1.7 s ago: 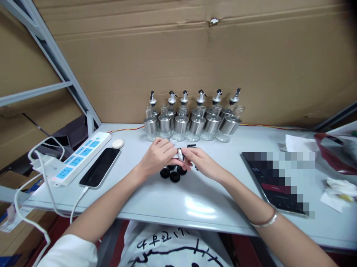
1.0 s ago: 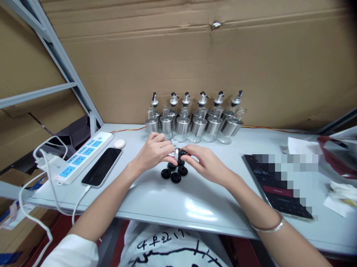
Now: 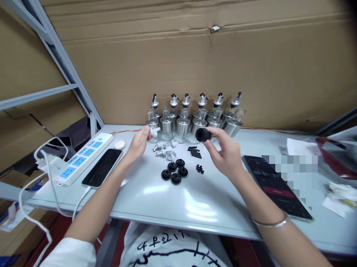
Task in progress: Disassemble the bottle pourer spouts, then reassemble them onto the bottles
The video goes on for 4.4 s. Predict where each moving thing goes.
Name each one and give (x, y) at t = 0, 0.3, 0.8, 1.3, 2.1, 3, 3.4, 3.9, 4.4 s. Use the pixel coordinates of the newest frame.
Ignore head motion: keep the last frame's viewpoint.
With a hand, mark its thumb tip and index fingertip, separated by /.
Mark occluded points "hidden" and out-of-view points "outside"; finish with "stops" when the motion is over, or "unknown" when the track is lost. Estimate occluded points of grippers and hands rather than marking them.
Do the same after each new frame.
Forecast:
silver pourer spout body: (154, 131) (169, 139) (177, 145) hidden hidden hidden hidden hidden hidden
black round spout stopper: (202, 135) (192, 138) (192, 139) (191, 176) (184, 181) (184, 181) (185, 183) (183, 183) (184, 186)
left hand: (151, 127)/(151, 140) (166, 140)/(166, 142) (178, 146)/(174, 146) (169, 145)/(167, 145) (171, 158)/(166, 144) (173, 158)/(170, 165) (172, 187)/(173, 166) (173, 186)/(173, 167) (164, 140)/(163, 137)
right hand: (202, 142)/(196, 135) (192, 142)/(191, 138) (193, 142)/(195, 138) (197, 177)/(192, 173) (182, 155)/(176, 147) (187, 162)/(178, 166) (185, 192)/(176, 167) (181, 191)/(176, 166) (184, 161)/(181, 148)

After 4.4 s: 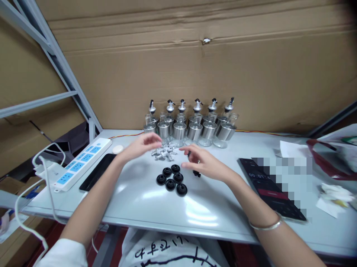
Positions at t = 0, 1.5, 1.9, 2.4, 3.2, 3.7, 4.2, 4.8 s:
glass bottle with steel sleeve: (153, 121) (196, 142) (204, 141) (212, 138) (197, 149) (194, 151) (197, 145) (198, 148)
silver pourer spout body: (152, 108) (178, 131) (183, 141) (189, 138) (180, 137) (178, 139) (175, 140) (177, 144)
black round spout stopper: (152, 113) hidden hidden (195, 138) (184, 140) (182, 142) (181, 141) (183, 145)
black spout lever: (151, 103) (169, 125) hidden hidden (169, 134) (168, 137) hidden hidden
left hand: (161, 144)/(160, 142) (193, 128)/(182, 125) (187, 128)/(176, 147) (188, 135)/(180, 143) (176, 133)/(163, 140) (182, 137)/(168, 144) (184, 147)/(170, 147) (184, 154)/(173, 151)
right hand: (180, 165)/(178, 152) (195, 151)/(196, 133) (208, 143)/(202, 132) (220, 137)/(215, 126) (200, 162)/(197, 150) (197, 162)/(192, 150) (201, 149)/(198, 137) (200, 156)/(194, 144)

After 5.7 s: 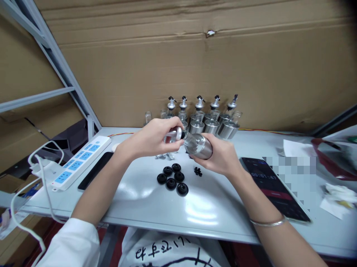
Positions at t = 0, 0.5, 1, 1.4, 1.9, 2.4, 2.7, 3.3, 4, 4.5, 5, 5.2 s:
glass bottle with steel sleeve: (199, 146) (197, 142) (178, 138) (141, 125) (145, 129) (151, 121) (152, 120) stops
silver pourer spout body: (177, 133) (178, 135) (163, 123) (128, 106) (139, 115) (149, 121) (151, 121) (168, 132) (187, 157) (177, 159) (167, 152) (170, 152)
black round spout stopper: (183, 134) (184, 136) (171, 122) (135, 106) (144, 115) (152, 120) (155, 121) (175, 130) (185, 165) (173, 161) (164, 154) (165, 156)
black spout lever: hidden hidden hidden hidden hidden hidden hidden hidden (189, 148) (186, 156) (197, 154) (198, 161)
left hand: (181, 142)/(181, 135) (184, 142)/(187, 133) (168, 128)/(171, 122) (136, 112)/(138, 107) (143, 119)/(145, 116) (148, 126)/(153, 120) (152, 124)/(155, 119) (181, 133)/(180, 129) (192, 174)/(186, 150) (184, 162)/(179, 158) (172, 151)/(169, 149) (173, 153)/(170, 152)
right hand: (194, 153)/(196, 137) (187, 155)/(196, 143) (190, 149)/(197, 129) (199, 142)/(202, 127) (194, 146)/(195, 132) (190, 150)/(188, 136) (187, 151)/(185, 138) (193, 145)/(190, 141) (192, 146)/(191, 146) (181, 158)/(183, 158) (196, 150)/(198, 154) (201, 157)/(201, 159)

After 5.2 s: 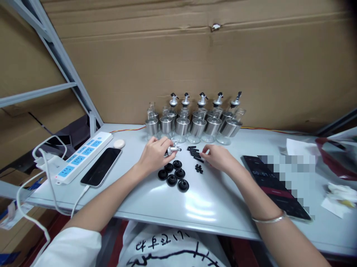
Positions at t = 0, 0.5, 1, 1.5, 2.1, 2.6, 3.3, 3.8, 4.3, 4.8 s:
silver pourer spout body: (171, 149) (170, 152) (173, 152) (173, 153) (173, 153) (174, 153) (176, 156) (176, 158) (174, 158) (177, 160)
black spout lever: (199, 159) (196, 156) (193, 152) (193, 153) (192, 153) (191, 155) stops
small black spout cap: (180, 150) (178, 149) (179, 150) (179, 152) (179, 152) (179, 152) (182, 156) (182, 157) (182, 157) (194, 156)
left hand: (174, 150)/(171, 148) (175, 151)/(175, 149) (175, 153)/(176, 151) (176, 154)/(177, 153) (176, 154)/(177, 152) (176, 154)/(177, 153) (179, 158)/(181, 156) (182, 159)/(184, 158) (182, 160)/(183, 158) (181, 159)/(181, 160)
right hand: (202, 154)/(202, 156) (201, 156)/(197, 157) (195, 154)/(191, 147) (194, 150)/(190, 145) (194, 154)/(190, 151) (192, 155)/(190, 154) (185, 150)/(181, 149) (180, 155)/(182, 162) (181, 160)/(181, 160) (193, 156)/(194, 160)

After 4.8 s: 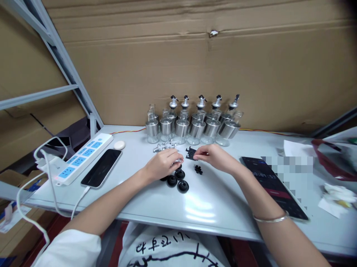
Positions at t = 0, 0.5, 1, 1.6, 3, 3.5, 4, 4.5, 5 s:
silver pourer spout body: (177, 161) (178, 161) (177, 160) (177, 161) hidden (186, 162) (184, 150) (180, 155) (178, 154)
small black spout cap: (194, 157) (196, 163) (195, 169) stops
left hand: (182, 160)/(182, 162) (181, 159)/(182, 161) (180, 159)/(181, 160) (179, 159)/(181, 160) (184, 162)/(183, 159) (189, 170)/(187, 169) (180, 156)/(186, 150) (185, 163)/(185, 149) (182, 163)/(181, 150)
right hand: (193, 158)/(194, 162) (194, 162)/(200, 168) (192, 167)/(198, 172) (197, 173)/(198, 173) (194, 165)/(192, 167) (183, 158)/(182, 167) (187, 152)/(184, 148) (183, 152)/(187, 158) (180, 157)/(186, 158)

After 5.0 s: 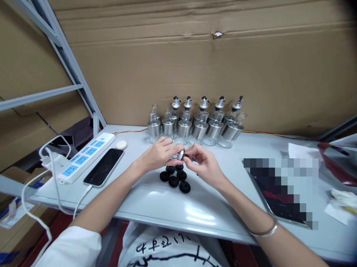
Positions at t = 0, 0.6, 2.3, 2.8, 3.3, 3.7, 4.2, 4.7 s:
silver pourer spout body: (180, 155) (162, 141) hidden hidden hidden hidden hidden hidden
black round spout stopper: (185, 155) (189, 154) (182, 176) stops
glass bottle with steel sleeve: (231, 119) (231, 119) (238, 116) (264, 112) (226, 150) (216, 150) (231, 147) (239, 138)
silver and black pourer spout: (238, 105) (238, 105) (254, 94) (268, 85) (187, 154) (190, 150) (169, 147) (171, 155)
left hand: (185, 164)/(183, 150) (159, 142)/(162, 137) (167, 153)/(169, 152) (172, 147)/(174, 148) (190, 154)/(182, 163) (193, 151)/(184, 160) (168, 149)/(168, 154) (171, 155)/(170, 160)
right hand: (182, 157)/(188, 159) (191, 159)/(187, 156) (243, 93)/(247, 97) (243, 104)/(253, 86) (194, 158)/(187, 147) (194, 154)/(188, 140) (235, 121)/(237, 117) (249, 120)/(252, 116)

